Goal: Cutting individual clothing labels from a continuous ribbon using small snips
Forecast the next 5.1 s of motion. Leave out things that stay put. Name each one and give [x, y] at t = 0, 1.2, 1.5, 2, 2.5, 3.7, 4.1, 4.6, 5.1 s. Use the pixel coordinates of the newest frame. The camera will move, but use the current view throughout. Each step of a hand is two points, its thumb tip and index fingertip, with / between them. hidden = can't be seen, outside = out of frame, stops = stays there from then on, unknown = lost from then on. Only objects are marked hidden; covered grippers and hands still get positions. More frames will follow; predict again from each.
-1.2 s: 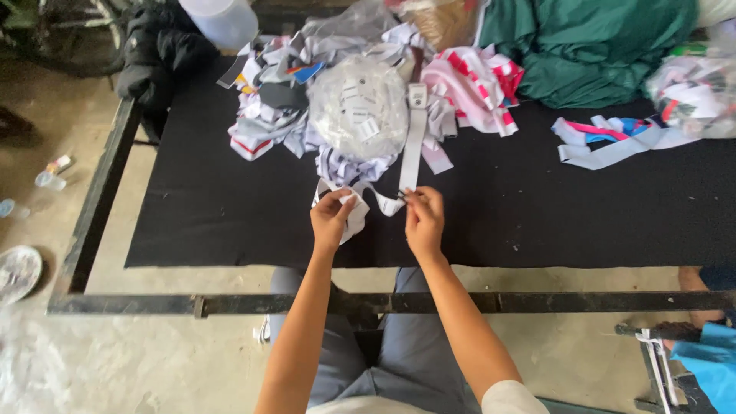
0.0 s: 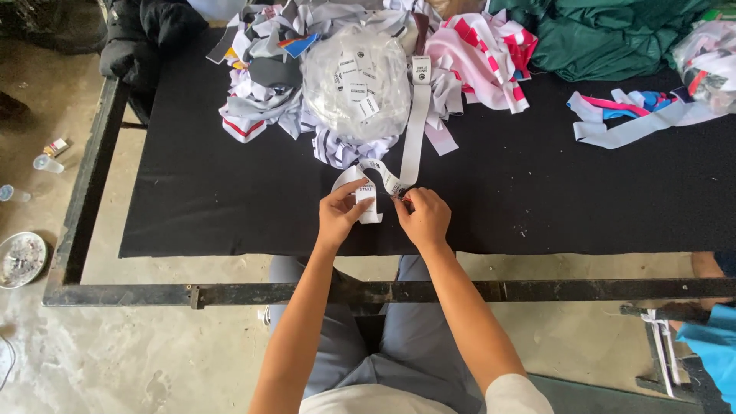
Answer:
left hand: [367, 203]/[362, 185] [378, 214]/[377, 191] stops

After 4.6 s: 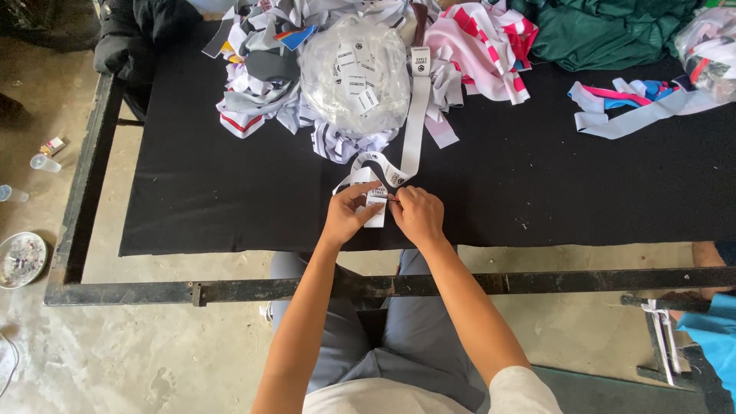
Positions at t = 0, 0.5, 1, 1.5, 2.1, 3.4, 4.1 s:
small red-handled snips: [394, 199] [394, 199] [394, 199] [394, 200] [402, 193] [400, 66] [363, 53]
single white clothing label: hidden hidden hidden hidden [373, 207] [379, 101] [356, 91]
left hand: [380, 209]/[378, 185] [380, 209]/[377, 185] [381, 209]/[378, 185] [380, 211]/[379, 186] [381, 199]/[374, 181] [375, 185]/[365, 175] [372, 187]/[367, 180]
right hand: [394, 203]/[401, 205] [395, 202]/[401, 205] [395, 203]/[402, 206] [394, 201]/[401, 205] [386, 198]/[391, 196] [384, 75]/[394, 77] [355, 62]/[362, 57]

